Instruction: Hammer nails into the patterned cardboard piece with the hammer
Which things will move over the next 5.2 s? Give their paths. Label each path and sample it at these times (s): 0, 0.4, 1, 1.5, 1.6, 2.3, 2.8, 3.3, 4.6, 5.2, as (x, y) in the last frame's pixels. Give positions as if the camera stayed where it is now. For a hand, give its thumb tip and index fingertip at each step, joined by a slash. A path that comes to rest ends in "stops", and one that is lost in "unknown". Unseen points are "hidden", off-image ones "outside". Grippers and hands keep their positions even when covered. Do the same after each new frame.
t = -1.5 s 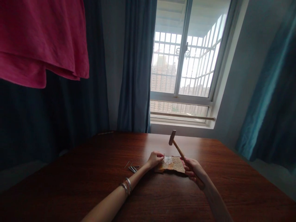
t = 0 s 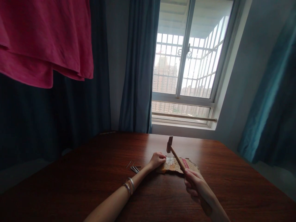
wooden-handled hammer: (180, 164) (181, 163) (179, 166) (179, 166) (179, 166) (178, 166) (178, 165) (192, 166) (213, 179) (213, 180)
left hand: (165, 159)/(167, 161) (166, 159)/(167, 159) (166, 159)/(167, 162) (166, 160)/(167, 163) (166, 160)/(167, 163) (166, 160)/(167, 162) (166, 160)/(167, 161) (166, 160)/(167, 161) (165, 160)/(167, 160) (149, 152)/(149, 152)
right hand: (184, 169)/(183, 173) (184, 168)/(184, 173) (184, 171)/(185, 177) (183, 173)/(184, 179) (184, 173)/(184, 179) (182, 174)/(183, 181) (182, 172)/(182, 178) (194, 175)/(191, 172) (216, 187)/(217, 182) unknown

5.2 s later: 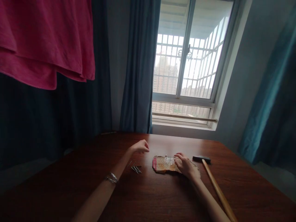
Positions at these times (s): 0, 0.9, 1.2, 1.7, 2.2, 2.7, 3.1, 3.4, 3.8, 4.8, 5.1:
metal nail: (129, 164) (146, 152) (164, 155) (169, 156) (169, 156) (168, 158) stops
left hand: (149, 152)/(149, 152) (144, 155)/(143, 157) (163, 158)/(162, 160) (166, 157)/(167, 157) (161, 151)/(163, 149) (162, 154)/(165, 151) (166, 157)/(167, 154) (168, 158)/(168, 157) stops

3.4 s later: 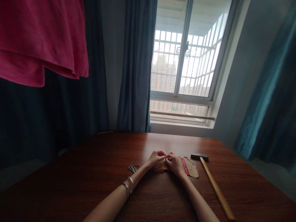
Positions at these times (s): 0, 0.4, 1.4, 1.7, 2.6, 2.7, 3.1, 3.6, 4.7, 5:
wooden-handled hammer: (210, 177) (210, 177) (211, 180) (212, 175) (178, 162) (178, 164) (178, 167) stops
right hand: (167, 158)/(165, 159) (167, 159)/(165, 159) (214, 190)/(217, 192) (212, 183)/(213, 188) (185, 176)/(185, 182) (184, 177)/(185, 183) (185, 180)/(186, 186) (185, 181)/(183, 185) stops

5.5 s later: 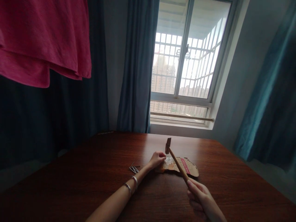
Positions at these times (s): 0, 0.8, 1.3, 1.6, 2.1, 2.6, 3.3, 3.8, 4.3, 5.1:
wooden-handled hammer: (180, 168) (182, 168) (210, 173) (215, 177) (211, 177) stops
metal nail: hidden hidden hidden hidden hidden hidden (134, 170) (133, 168) (140, 158) (168, 158)
left hand: (166, 158)/(166, 158) (165, 158)/(166, 158) (165, 158)/(166, 158) (165, 158)/(166, 158) (165, 158)/(166, 158) (164, 159)/(166, 158) (156, 147)/(158, 144) (135, 167)/(135, 162) (140, 159)/(140, 157) (169, 158)/(168, 159)
right hand: (187, 180)/(184, 184) (189, 181)/(188, 186) (212, 183)/(214, 180) (218, 186)/(220, 183) (216, 187)/(215, 182) (201, 176)/(199, 170) (178, 161)/(176, 162) (179, 161)/(175, 162) (179, 159)/(175, 157) (168, 159)/(166, 159)

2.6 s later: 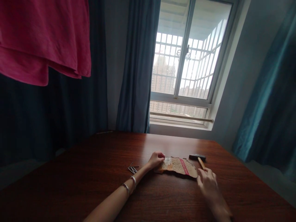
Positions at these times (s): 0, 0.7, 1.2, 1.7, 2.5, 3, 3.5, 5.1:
metal nail: hidden (133, 170) (131, 168) (139, 159) (167, 158) stops
left hand: (163, 159)/(165, 158) (155, 148)/(157, 144) (134, 168)/(134, 162) (139, 159)/(139, 157) (168, 159)/(167, 160) (159, 154)/(161, 151) (158, 156)/(160, 153) (166, 157)/(166, 157)
right hand: (200, 177)/(198, 171) (177, 162)/(175, 162) (178, 162)/(174, 162) (179, 160)/(175, 158) (168, 159)/(165, 159) (168, 154)/(166, 154) (167, 157)/(165, 156) (185, 155)/(185, 148)

